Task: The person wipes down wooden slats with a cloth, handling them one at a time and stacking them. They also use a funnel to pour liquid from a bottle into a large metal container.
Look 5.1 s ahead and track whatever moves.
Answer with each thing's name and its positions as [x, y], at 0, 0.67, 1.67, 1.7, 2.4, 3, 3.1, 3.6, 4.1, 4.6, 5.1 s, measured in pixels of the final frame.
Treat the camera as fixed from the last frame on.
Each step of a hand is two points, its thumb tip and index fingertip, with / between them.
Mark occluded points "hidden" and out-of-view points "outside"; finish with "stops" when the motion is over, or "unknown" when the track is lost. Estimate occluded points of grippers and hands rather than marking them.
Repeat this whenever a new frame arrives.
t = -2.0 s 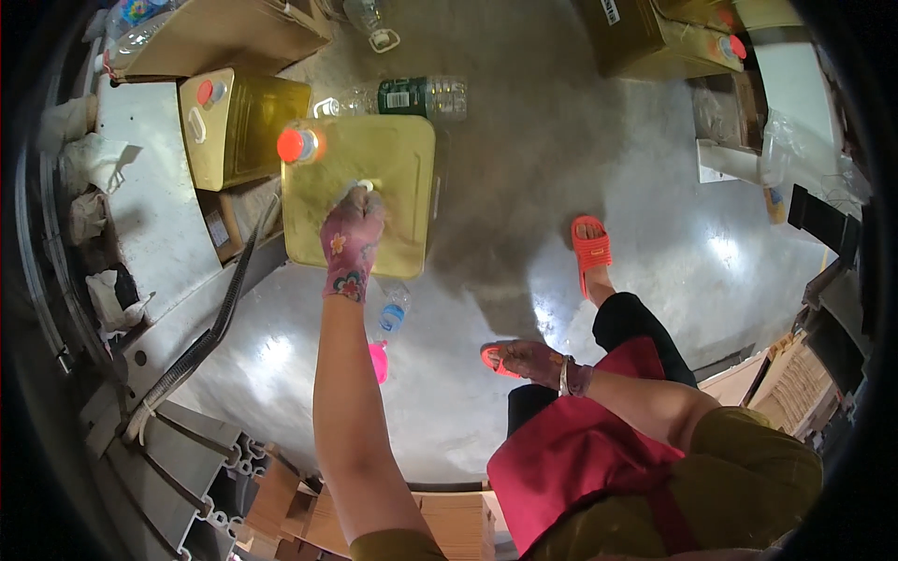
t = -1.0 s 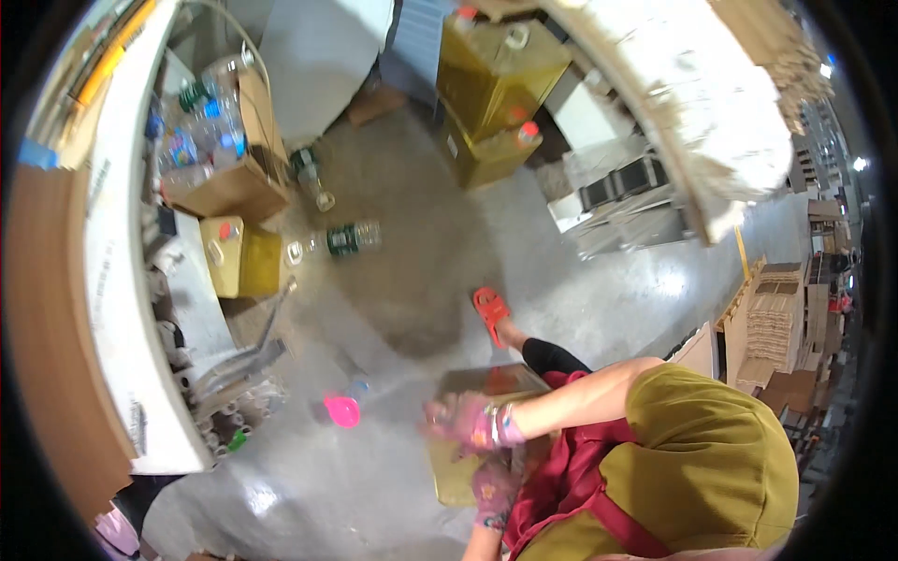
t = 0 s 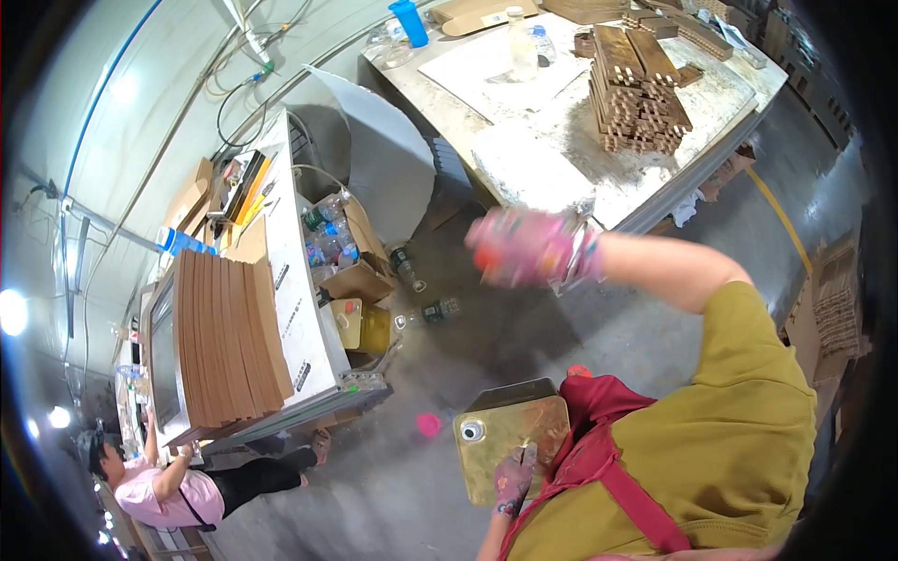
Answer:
large gold metal can: [512, 442] [505, 454] [464, 484] [465, 487] [493, 461] [504, 405] [502, 399] [493, 390] [487, 392] [480, 396] [477, 397]
red screw cap: [485, 259] [550, 164] [564, 158] [564, 158] [564, 158] hidden hidden hidden hidden hidden hidden
left hand: [533, 446]/[528, 455] [517, 468]/[513, 459] [409, 519]/[439, 519] [406, 522]/[438, 522] [459, 481]/[468, 477] [468, 412]/[472, 416] [466, 407]/[471, 411] [455, 403]/[459, 409] [449, 406]/[448, 411] [441, 410]/[442, 415] [440, 410]/[443, 413]
right hand: [492, 273]/[492, 250] [549, 179]/[542, 152] [516, 408]/[512, 405] [516, 411]/[511, 406] [549, 381]/[552, 386] [557, 346]/[562, 356] [553, 344]/[558, 354] [540, 329]/[546, 339] [533, 331]/[539, 338] [520, 339]/[528, 344] [510, 343]/[527, 350]

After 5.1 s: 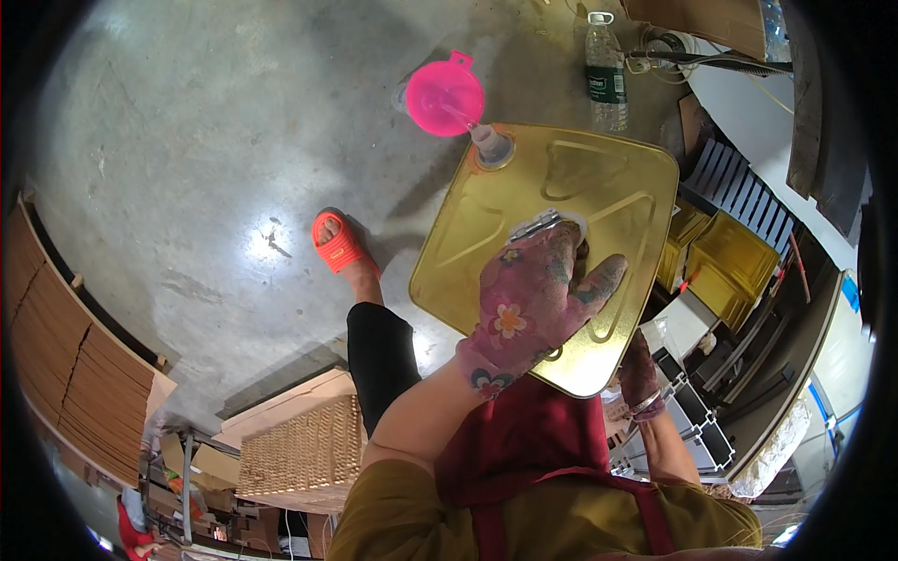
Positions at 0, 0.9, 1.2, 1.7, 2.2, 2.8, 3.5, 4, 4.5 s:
left hand: [615, 265]/[579, 246] [606, 267]/[572, 258] [606, 265]/[570, 259] [607, 261]/[566, 259] [612, 262]/[570, 258] stops

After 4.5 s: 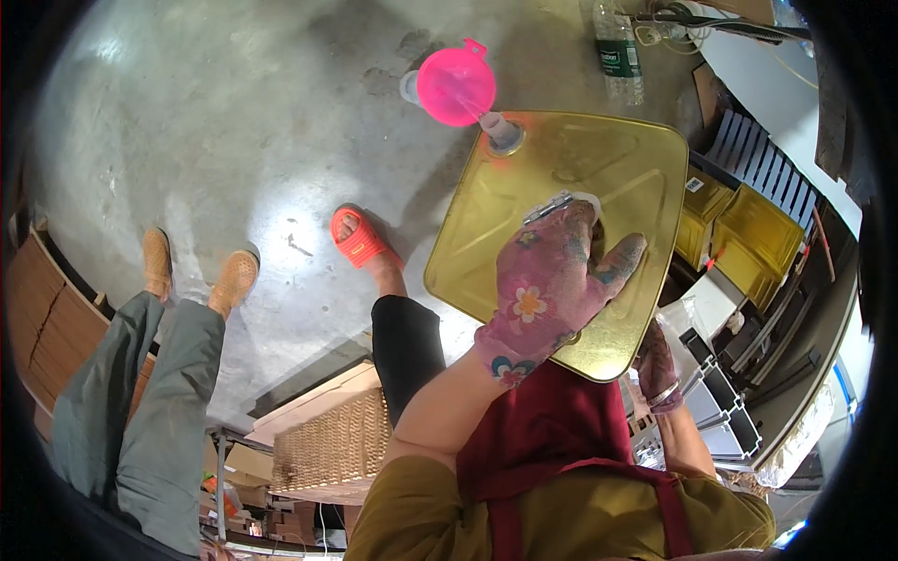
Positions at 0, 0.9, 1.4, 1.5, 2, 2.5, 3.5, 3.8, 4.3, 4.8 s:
left hand: [631, 246]/[593, 237] [637, 246]/[594, 238] [635, 248]/[592, 239] [630, 243]/[585, 233] [638, 245]/[599, 219] [641, 241]/[597, 222] [642, 242]/[601, 229] [641, 242]/[598, 229] stops

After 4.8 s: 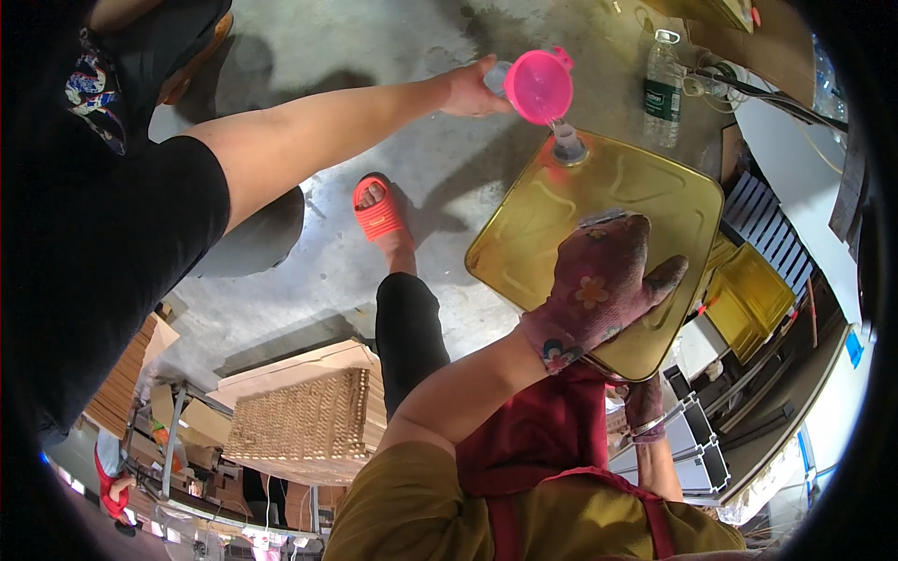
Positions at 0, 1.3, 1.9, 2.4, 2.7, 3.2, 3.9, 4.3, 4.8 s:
large gold metal can: [595, 251] [576, 252] [622, 293] [638, 182] [629, 142] [648, 151] stops
red screw cap: hidden hidden hidden hidden hidden [719, 478] [731, 465] [738, 457] [756, 454]
left hand: [674, 263]/[640, 243] [655, 296]/[634, 279] [682, 351]/[661, 336] [655, 213]/[635, 200] [651, 163]/[631, 153] [734, 348]/[734, 338] [743, 482]/[744, 475] [762, 497]/[781, 467] unknown
right hand: [652, 363]/[634, 351] [596, 294]/[586, 278] [593, 321]/[590, 302] [546, 390]/[560, 372] [551, 382]/[563, 365] [571, 454]/[582, 429] [730, 482]/[745, 477] [739, 482]/[750, 473] [748, 479]/[761, 469]

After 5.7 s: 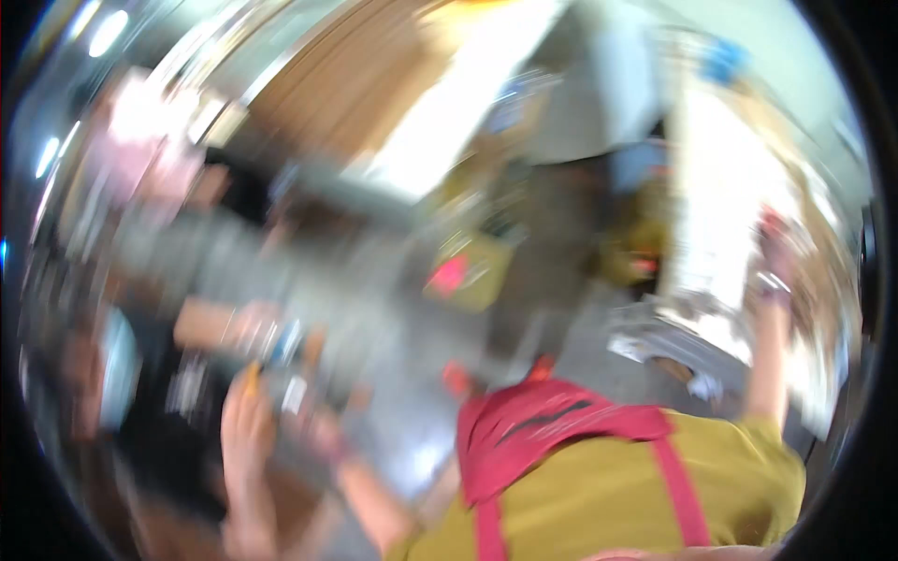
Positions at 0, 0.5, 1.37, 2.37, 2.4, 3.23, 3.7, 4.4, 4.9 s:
red screw cap: [769, 217] [822, 171] [495, 341] [506, 275] [507, 265] [472, 237] [471, 241] [476, 237] hidden
left hand: [317, 382]/[309, 372] [352, 265]/[345, 248] [487, 353]/[501, 346] [488, 365]/[489, 366] [492, 369]/[490, 368] [509, 383]/[509, 384] [509, 376]/[510, 378] [511, 373]/[512, 374] [481, 373]/[480, 372]
right hand: [761, 233]/[756, 224] [833, 173]/[828, 171] [505, 345]/[488, 331] [502, 281]/[494, 271] [501, 273]/[494, 263] [469, 246]/[458, 236] [461, 245]/[464, 238] [470, 245]/[473, 234] [471, 280]/[478, 274]

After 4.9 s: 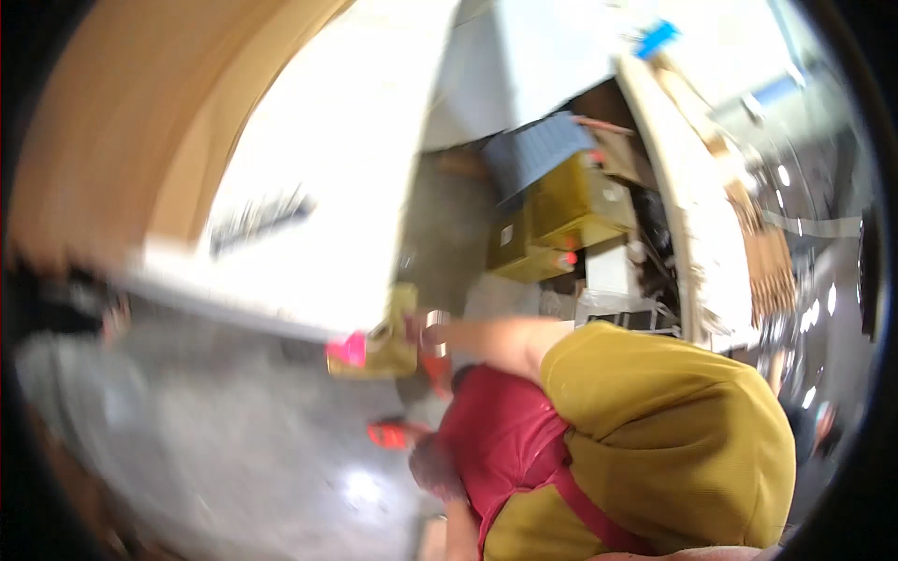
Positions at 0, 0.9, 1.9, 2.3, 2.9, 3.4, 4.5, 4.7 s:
left hand: [434, 454]/[429, 450] [668, 421]/[667, 408] [793, 230]/[790, 228] [793, 287]/[793, 285] [789, 298]/[788, 292] [782, 225]/[781, 222] [745, 189]/[748, 180] [751, 178]/[754, 174]
right hand: [374, 335]/[379, 324] [610, 442]/[607, 432] [721, 394]/[717, 390] [746, 336]/[742, 327] [746, 313]/[744, 305] [757, 268]/[755, 265] [760, 185]/[759, 183] [765, 190]/[764, 185]

